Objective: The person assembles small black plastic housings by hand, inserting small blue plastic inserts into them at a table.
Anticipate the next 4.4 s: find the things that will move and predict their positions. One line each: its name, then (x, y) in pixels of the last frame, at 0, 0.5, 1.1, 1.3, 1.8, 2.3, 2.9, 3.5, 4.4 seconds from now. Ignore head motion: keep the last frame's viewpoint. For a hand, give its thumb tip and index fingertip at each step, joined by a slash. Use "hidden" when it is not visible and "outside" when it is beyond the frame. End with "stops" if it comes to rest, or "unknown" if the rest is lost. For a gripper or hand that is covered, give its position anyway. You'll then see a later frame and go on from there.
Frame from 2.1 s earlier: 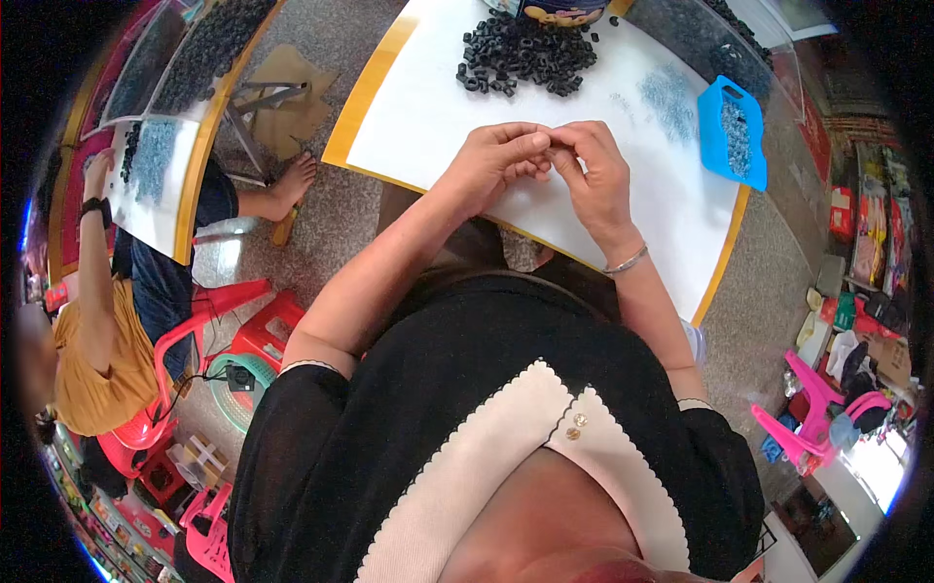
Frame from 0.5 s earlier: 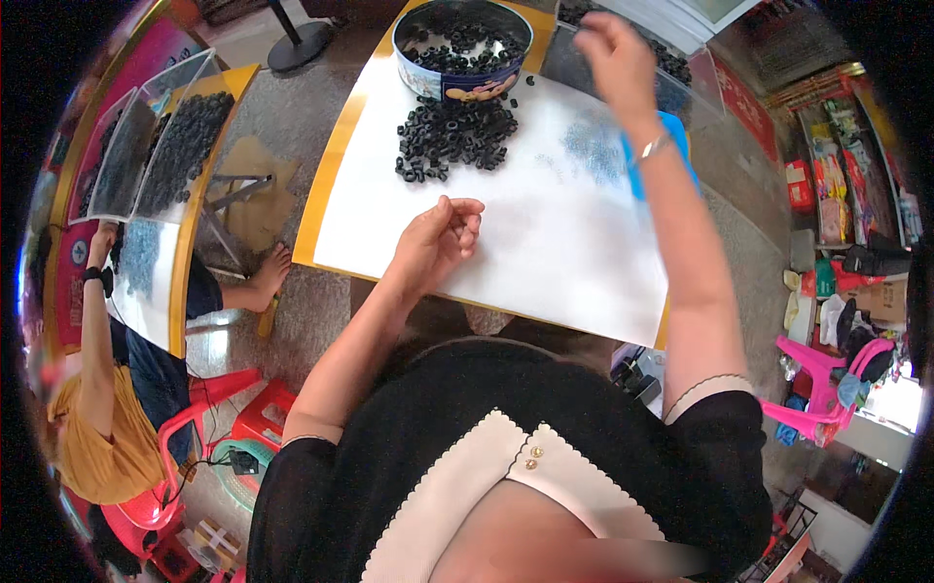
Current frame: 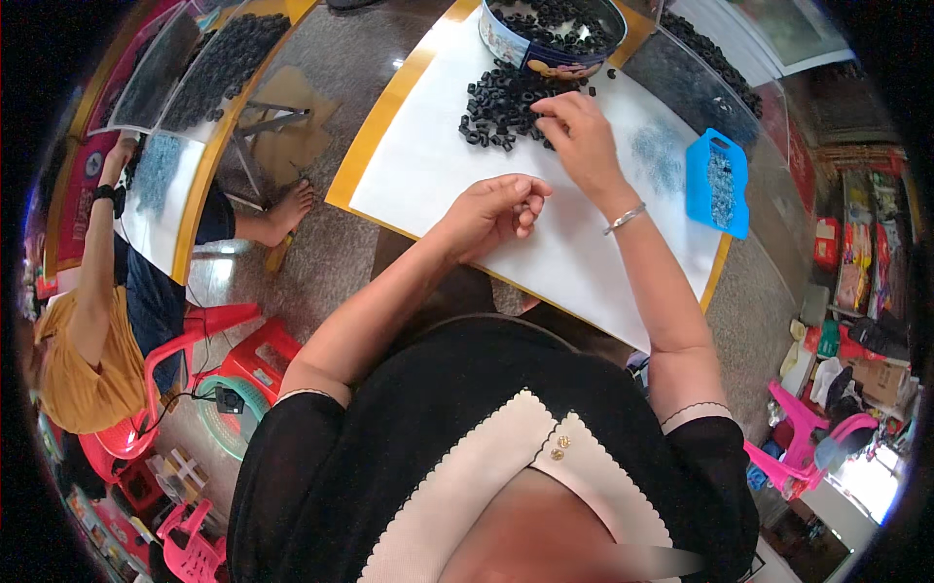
small black plastic housing: hidden (543, 130) (554, 171) (554, 171) (560, 164) (558, 169) (562, 173) (568, 182) (561, 172)
tiny blue plastic insert: hidden hidden hidden hidden hidden hidden (604, 164) (572, 182) (561, 172)
left hand: (524, 180)/(546, 192) (525, 182)/(547, 193) (523, 183)/(542, 192) (520, 182)/(537, 186) (553, 163)/(557, 156) (550, 170)/(559, 161) (554, 174)/(565, 165) (562, 183)/(575, 176) (549, 171)/(566, 166)
right hand: (543, 121)/(541, 112) (545, 139)/(545, 129) (588, 160)/(588, 154) (563, 176)/(566, 165) (573, 177)/(574, 164) (634, 159)/(634, 156) (612, 169)/(606, 164) (579, 182)/(581, 176) (570, 144)/(570, 136)

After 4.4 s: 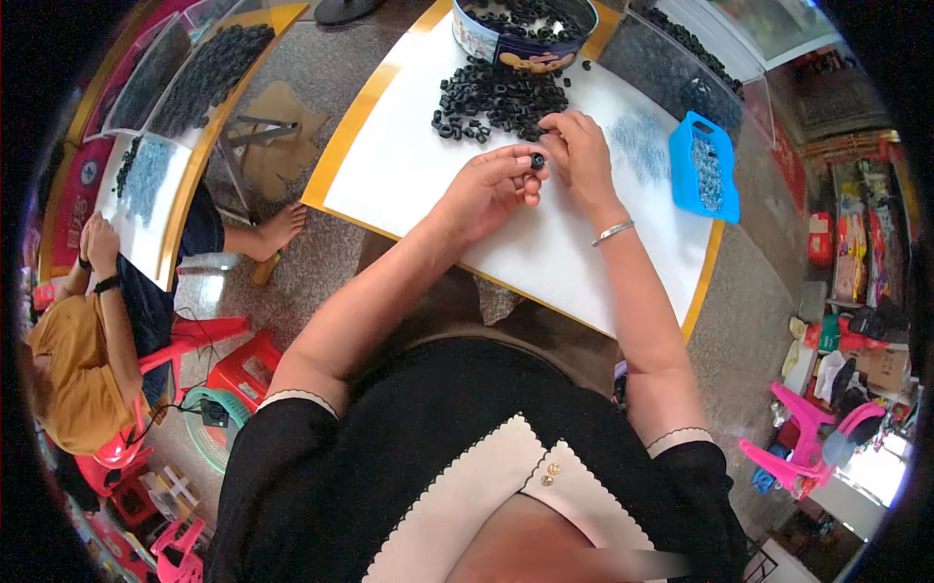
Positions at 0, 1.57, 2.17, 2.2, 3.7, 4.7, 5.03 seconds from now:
small black plastic inner piece: hidden (555, 134) (543, 143) (543, 143) (541, 155) (548, 142) (542, 149)
left hand: (525, 160)/(543, 155) (518, 146)/(532, 139) stops
right hand: (548, 135)/(547, 127) (562, 141)/(557, 129) (550, 148)/(546, 138) (549, 149)/(546, 139) (546, 163)/(549, 154) (558, 148)/(554, 138) (551, 153)/(547, 143)

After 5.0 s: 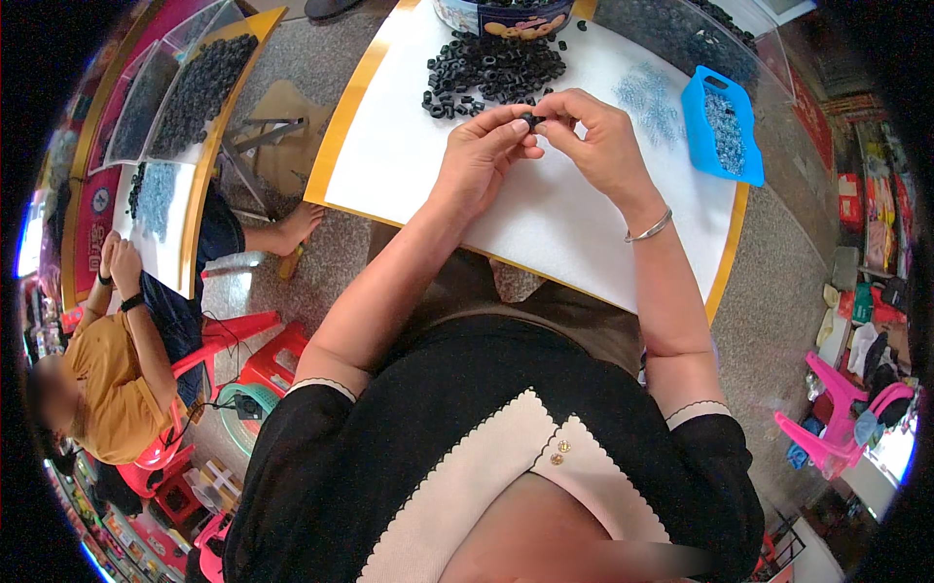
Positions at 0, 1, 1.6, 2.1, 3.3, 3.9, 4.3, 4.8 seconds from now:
right hand: (548, 123)/(544, 112) (553, 110)/(544, 99) (539, 129)/(527, 111) (534, 127)/(525, 108) (542, 115)/(534, 103) stops

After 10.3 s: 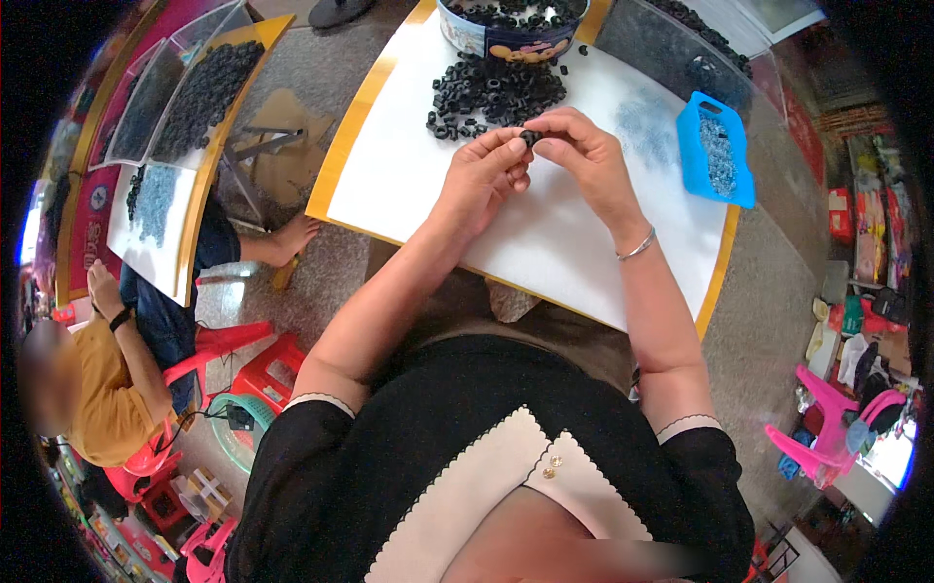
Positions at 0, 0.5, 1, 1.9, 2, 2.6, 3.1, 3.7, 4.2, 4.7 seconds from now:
small black plastic housing: (530, 138) (583, 79) hidden hidden hidden hidden hidden hidden hidden hidden
small black plastic housing: hidden hidden hidden (524, 98) (532, 107) (535, 148) (530, 153) stops
tiny blue plastic insert: hidden hidden hidden hidden hidden hidden hidden (601, 152) (538, 156) (536, 156)
left hand: (515, 140)/(526, 138) (515, 157)/(530, 155) (527, 148)/(535, 163) (520, 141)/(531, 152) (516, 138)/(527, 149) (526, 149)/(537, 146) (518, 144)/(537, 146) (517, 140)/(538, 144) (530, 147)/(545, 154) (523, 142)/(542, 153)
right hand: (543, 147)/(532, 131) (591, 88)/(582, 75) (615, 16)/(611, 8) (535, 89)/(524, 93) (544, 99)/(528, 105) (544, 154)/(539, 140) (638, 154)/(637, 143) (608, 154)/(606, 153) (545, 157)/(548, 156) (568, 119)/(570, 121)

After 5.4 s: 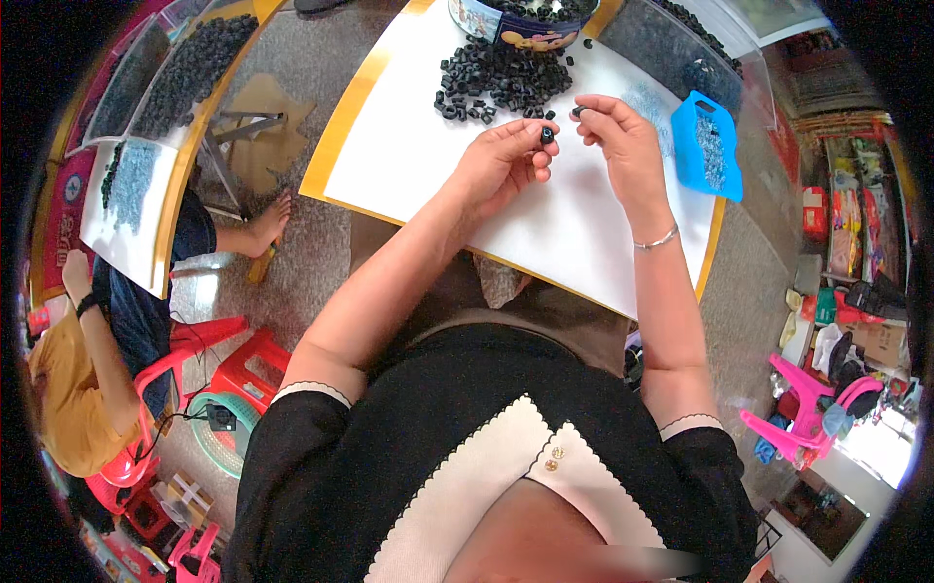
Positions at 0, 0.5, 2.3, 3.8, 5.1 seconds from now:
small black plastic inner piece: (576, 111) (562, 135) hidden hidden hidden
left hand: (535, 123)/(554, 130) (538, 124)/(554, 130) (550, 140)/(565, 154) stops
right hand: (587, 113)/(579, 104) (571, 139)/(565, 131) (555, 162)/(560, 140) (597, 119)/(593, 109) (553, 100)/(549, 91)

